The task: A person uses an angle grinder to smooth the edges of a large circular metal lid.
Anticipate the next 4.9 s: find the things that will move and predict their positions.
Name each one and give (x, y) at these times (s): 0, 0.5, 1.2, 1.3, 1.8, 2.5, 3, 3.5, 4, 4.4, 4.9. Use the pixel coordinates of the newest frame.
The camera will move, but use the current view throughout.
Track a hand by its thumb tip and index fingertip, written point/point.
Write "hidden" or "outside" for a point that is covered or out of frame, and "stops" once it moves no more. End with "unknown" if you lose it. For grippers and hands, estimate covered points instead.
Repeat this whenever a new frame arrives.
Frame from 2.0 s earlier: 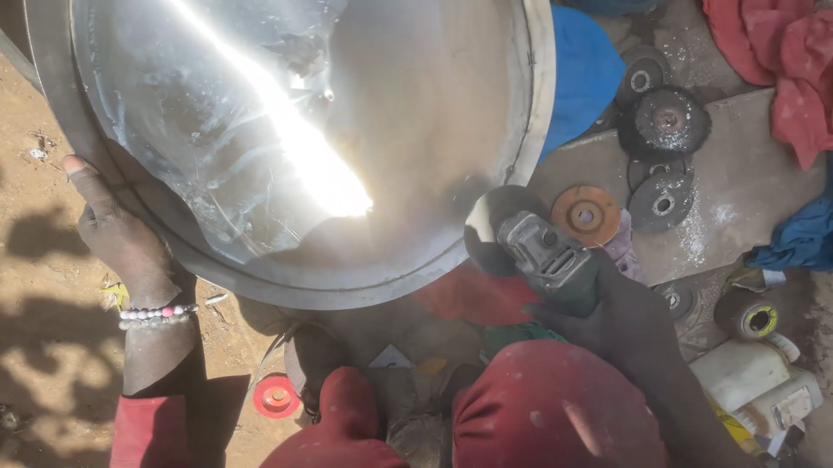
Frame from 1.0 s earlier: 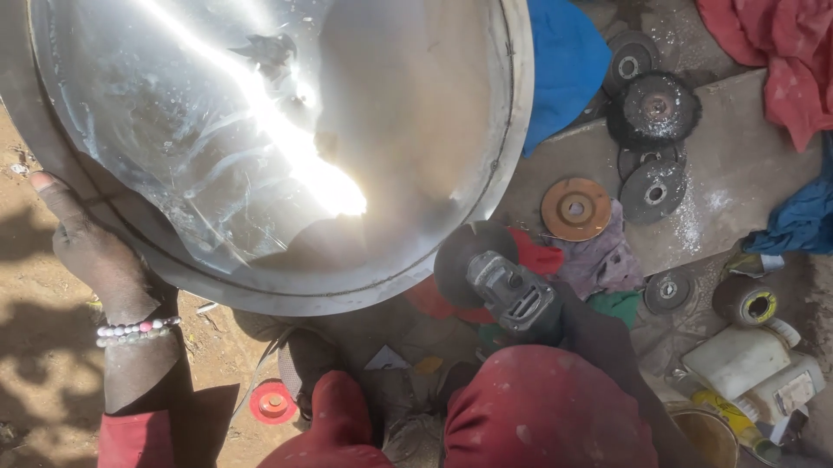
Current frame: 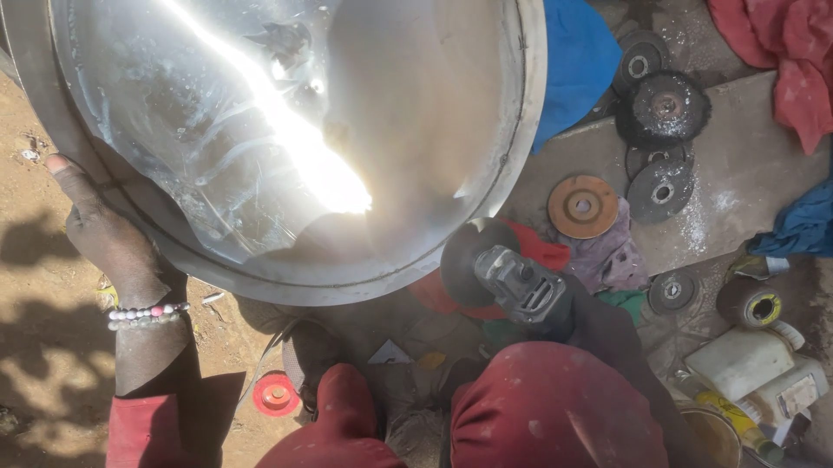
large round metal lid: (273, 85) (287, 86) (265, 77) (242, 70) (267, 98) (266, 100) (252, 94) stops
green and grey angle grinder: (515, 283) (611, 283) (611, 289) (628, 285) (578, 240) (554, 251) (527, 250) (546, 221) (550, 226) (560, 167) (526, 242)
left hand: (53, 162)/(111, 163) (41, 64)/(0, 70) outside/(6, 92) outside/(42, 121) (27, 165)/(82, 157) (29, 162)/(82, 209) (19, 163)/(82, 197) (24, 158)/(88, 192) (22, 159)/(69, 216) (24, 161)/(68, 227) (58, 213)/(114, 261)
right hand: (515, 345)/(531, 293) (571, 328)/(603, 318) (564, 339)/(593, 321) (574, 335)/(593, 316) (544, 299)/(582, 261) (541, 307)/(561, 254) (521, 310)/(558, 251) (533, 286)/(570, 234) (535, 291)/(579, 240) (543, 240)/(605, 168) (517, 300)/(562, 255)

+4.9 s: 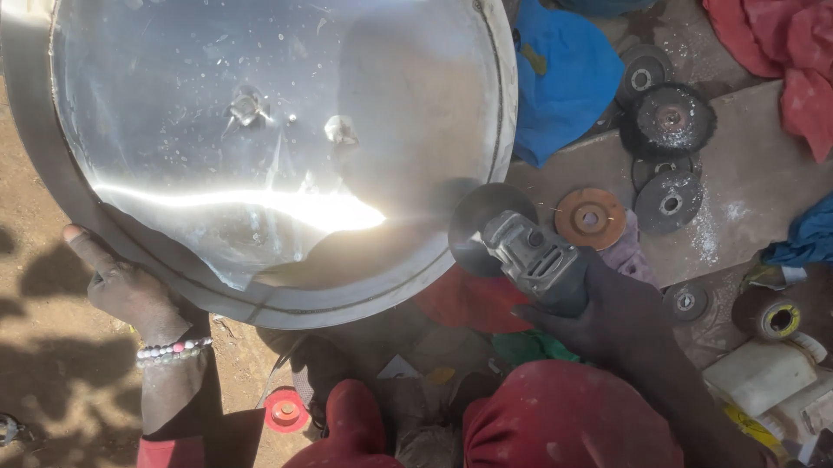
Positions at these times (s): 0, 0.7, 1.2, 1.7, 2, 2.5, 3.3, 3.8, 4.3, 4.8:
large round metal lid: (258, 110) (255, 112) (253, 115) (258, 111) (264, 115) (241, 108) (252, 113) (242, 108) (239, 113) (244, 117)
green and grey angle grinder: (527, 252) (566, 186) (569, 269) (625, 284) (597, 281) (617, 276) (566, 191) (546, 147) (517, 233) (512, 253)
left hand: (71, 229)/(124, 275) (74, 235)/(122, 278) (61, 237)/(104, 226) outside/(25, 30) outside outside/(46, 172) outside/(75, 189) outside/(46, 155) (6, 152)/(9, 122) outside/(49, 188)
right hand: (519, 310)/(564, 265) (542, 255)/(593, 189) (549, 337)/(575, 295) (590, 343)/(603, 320) (569, 343)/(583, 322) (576, 334)/(605, 314) (545, 254)/(596, 197) (529, 225)/(577, 165) (508, 300)/(550, 235) (510, 315)/(552, 253)

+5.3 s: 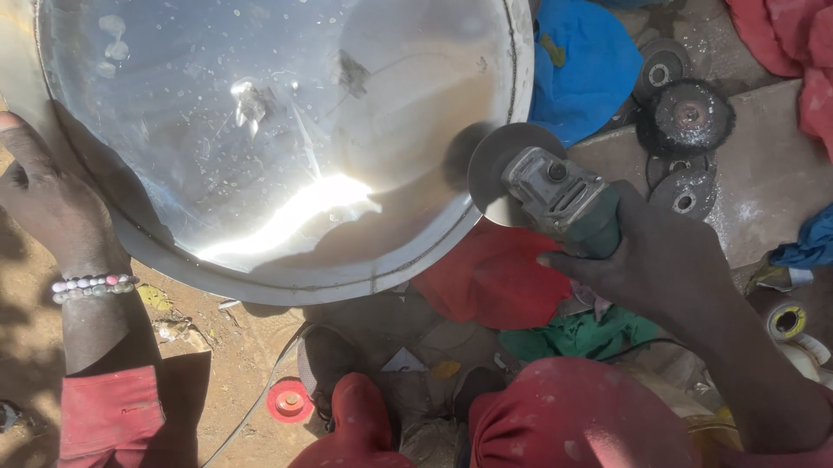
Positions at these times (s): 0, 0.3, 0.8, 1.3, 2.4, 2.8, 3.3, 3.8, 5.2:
large round metal lid: (260, 101) (257, 104) (255, 107) (254, 105) (251, 92) (257, 97) (243, 106) (241, 105) (247, 110)
green and grey angle grinder: (552, 192) (544, 227) (508, 285) (510, 258) (633, 254) (607, 250) (593, 224) (635, 169) (557, 193)
left hand: outside/(51, 184) outside/(72, 160) (7, 134)/(22, 113) (2, 126)/(18, 110) (3, 62)/outside (4, 100)/(57, 161) (70, 240)/(117, 224) (74, 239)/(126, 222) (75, 249)/(97, 213)
right hand: (549, 265)/(594, 197) (537, 294)/(579, 219) (521, 343)/(538, 269) (514, 320)/(544, 248) (594, 314)/(609, 279) (571, 310)/(591, 273) (558, 288)/(589, 254) (587, 232)/(602, 205) (545, 253)/(601, 183)

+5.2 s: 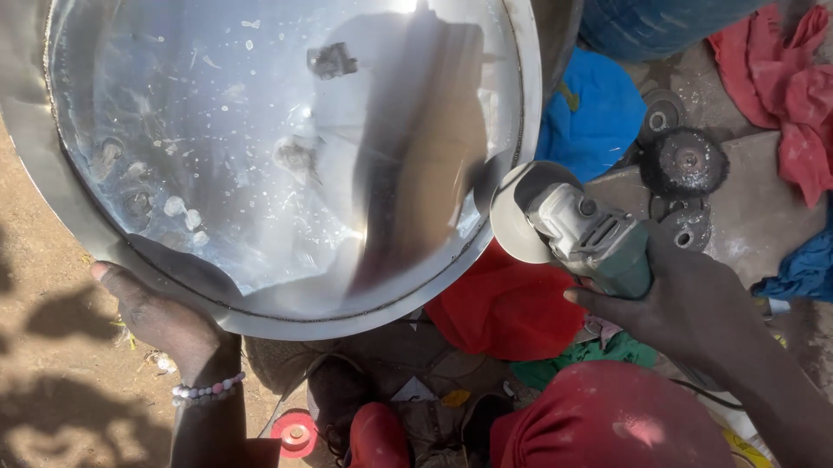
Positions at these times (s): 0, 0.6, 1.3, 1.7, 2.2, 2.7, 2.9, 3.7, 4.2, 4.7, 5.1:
green and grey angle grinder: (579, 230) (583, 207) (551, 236) (557, 233) (551, 278) (575, 228) (538, 288) (539, 268) (566, 226) (547, 273) (649, 263)
left hand: (96, 274)/(117, 235) (96, 274)/(120, 237) (96, 265)/(117, 230) (92, 266)/(119, 228) (89, 265)/(132, 230) (92, 260)/(130, 262) (90, 264)/(134, 268) (91, 260)/(127, 277) (88, 258)/(114, 243) (91, 261)/(128, 244) (82, 201)/(32, 203)
right hand: (572, 288)/(619, 222) (574, 278)/(612, 211) (553, 309)/(590, 247) (554, 307)/(585, 238) (557, 342)/(577, 268) (561, 297)/(597, 225) (549, 344)/(568, 275) (545, 332)/(570, 263) (557, 295)/(589, 220) (551, 341)/(576, 268) (614, 328)/(652, 272)

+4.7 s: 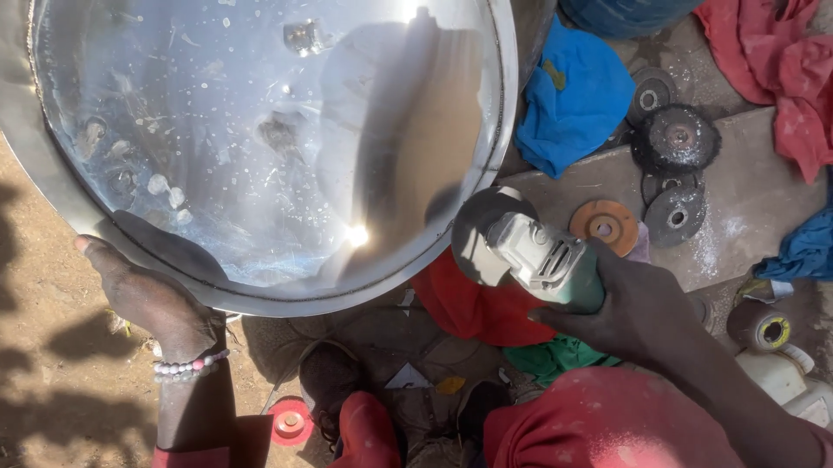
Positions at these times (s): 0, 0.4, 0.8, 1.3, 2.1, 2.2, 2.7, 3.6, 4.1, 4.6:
large round metal lid: (255, 120) (256, 124) (251, 121) (212, 97) (221, 108) (221, 109) (217, 109) (219, 114) (213, 109) (203, 104)
green and grey angle grinder: (536, 254) (638, 240) (604, 255) (546, 224) (510, 202) (511, 206) (513, 131) (517, 229) (519, 159) (507, 100)
left hand: (82, 244)/(121, 231) (71, 185)/(26, 190) (35, 188)/(75, 246) (85, 268)/(82, 272) (103, 280)/(99, 279) (103, 282)/(99, 273) (98, 281)/(96, 266) (96, 283)/(95, 276) (94, 284)/(86, 271) (94, 285)/(97, 272)
right hand: (541, 321)/(566, 249) (604, 306)/(643, 250) (581, 313)/(607, 267) (536, 297)/(569, 250) (522, 270)/(549, 179) (526, 270)/(551, 174) (521, 213)/(572, 126) (529, 288)/(556, 223) (517, 235)/(544, 156) (524, 186)/(550, 122)

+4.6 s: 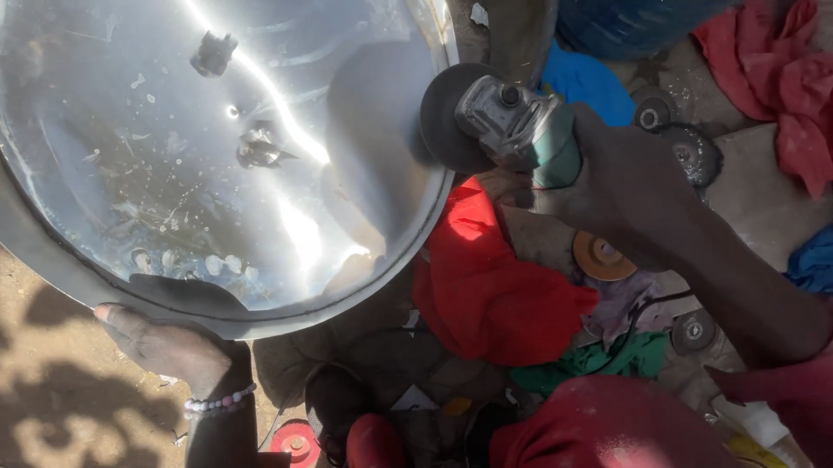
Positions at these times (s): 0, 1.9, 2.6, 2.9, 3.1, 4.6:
large round metal lid: (211, 133) (215, 127) (223, 120) stops
green and grey angle grinder: (508, 125) (591, 203) (527, 153) (527, 127) (513, 245) (484, 278)
left hand: (103, 313)/(106, 299) outside/(41, 204) (84, 295)/(119, 280) (85, 299)/(124, 280) (83, 295)/(130, 286) (81, 293)/(125, 277)
right hand: (526, 209)/(551, 145) (570, 280)/(599, 190) (526, 229)/(573, 147) (534, 210)/(578, 128) (523, 314)/(547, 213) (513, 338)/(529, 267)

